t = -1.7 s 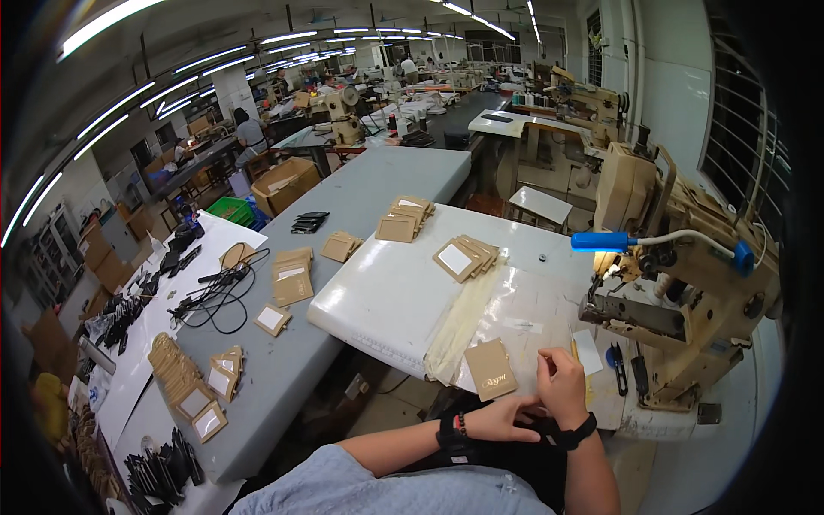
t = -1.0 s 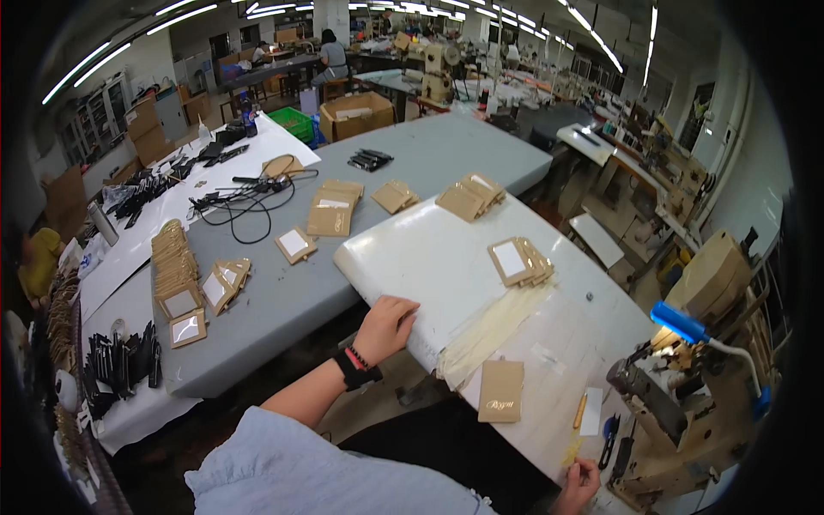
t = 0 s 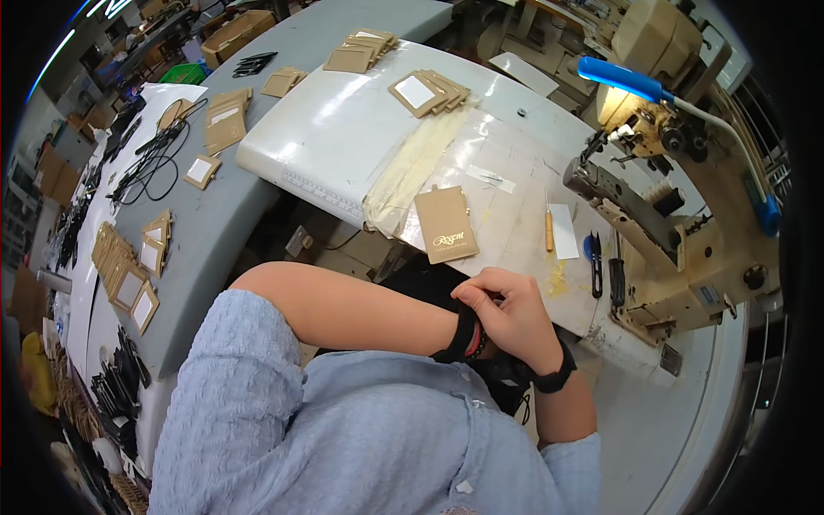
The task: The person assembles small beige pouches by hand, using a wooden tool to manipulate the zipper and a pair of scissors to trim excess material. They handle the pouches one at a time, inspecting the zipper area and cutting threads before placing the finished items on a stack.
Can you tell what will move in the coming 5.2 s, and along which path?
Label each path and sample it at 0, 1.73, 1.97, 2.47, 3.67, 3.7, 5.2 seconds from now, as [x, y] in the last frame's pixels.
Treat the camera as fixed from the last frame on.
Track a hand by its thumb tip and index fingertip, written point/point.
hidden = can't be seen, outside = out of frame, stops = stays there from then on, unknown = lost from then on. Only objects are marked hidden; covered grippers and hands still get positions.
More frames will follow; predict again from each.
left hand: [499, 344]/[513, 337] [500, 358]/[512, 344] [495, 329]/[505, 316] [491, 338]/[502, 325] [475, 343]/[490, 330] [475, 343]/[490, 329] [488, 274]/[496, 259]
right hand: [465, 290]/[462, 291] [450, 351]/[460, 330] [444, 326]/[454, 303] [444, 332]/[449, 320] [445, 312]/[441, 301] [445, 313]/[441, 302] [435, 323]/[454, 318]

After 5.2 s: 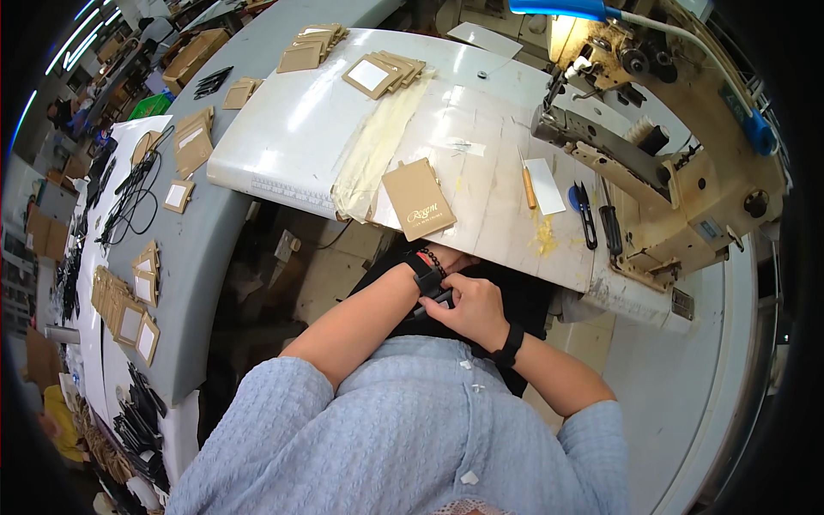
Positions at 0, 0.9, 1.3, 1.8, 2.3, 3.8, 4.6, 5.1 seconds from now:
left hand: [475, 244]/[481, 227] [476, 248]/[488, 232] [476, 248]/[487, 236] [478, 311]/[486, 304] [476, 328]/[490, 316] [473, 328]/[486, 315] [470, 331]/[480, 321] [469, 326]/[475, 319]
right hand: [427, 303]/[447, 295] [432, 313]/[422, 295] [429, 311]/[421, 293] [455, 310]/[453, 291] [431, 299]/[432, 295] [412, 302]/[410, 284] [416, 293]/[404, 280] [420, 288]/[410, 275]

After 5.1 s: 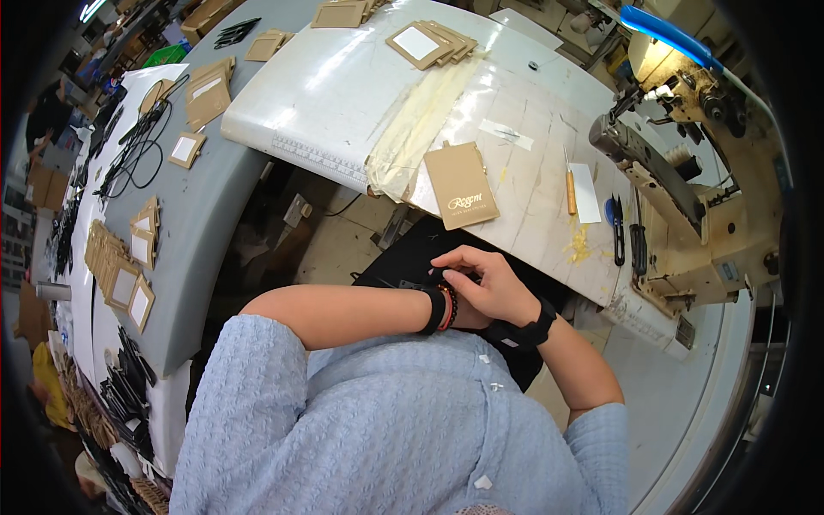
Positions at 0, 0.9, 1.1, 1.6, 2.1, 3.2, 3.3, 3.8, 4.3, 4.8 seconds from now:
left hand: [482, 320]/[489, 312] [495, 282]/[498, 279] [496, 270]/[501, 266] [490, 264]/[500, 257] [494, 236]/[502, 225] [487, 225]/[491, 208] [484, 221]/[487, 207] [470, 216]/[473, 203] [471, 217]/[477, 203] [486, 233]/[493, 219]
right hand: [447, 278]/[438, 263] [444, 299]/[450, 281] [431, 301]/[441, 281] [438, 297]/[454, 276] [431, 291]/[457, 279] [457, 281]/[454, 277] [452, 281]/[449, 277] [440, 282]/[446, 283] [455, 274]/[465, 279] [461, 273]/[473, 273]

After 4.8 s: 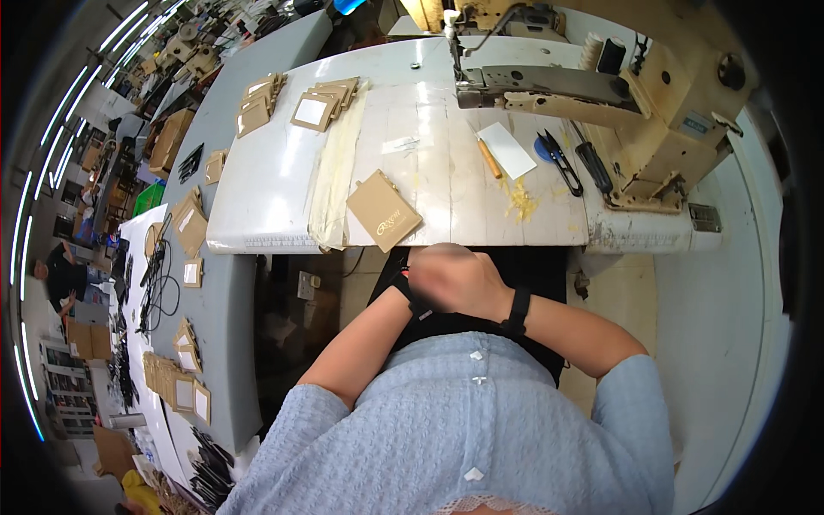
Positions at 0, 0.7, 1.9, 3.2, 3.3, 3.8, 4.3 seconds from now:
left hand: [454, 232]/[456, 216] [435, 223]/[435, 205] [507, 305]/[516, 289] [485, 261]/[490, 245] [479, 258]/[486, 243] [457, 259]/[466, 248] [449, 228]/[458, 220]
right hand: [425, 281]/[436, 276] [396, 315]/[415, 291] [411, 312]/[434, 306] [397, 276]/[406, 262] [394, 271]/[404, 257] [397, 308]/[402, 274] [412, 292]/[425, 266]

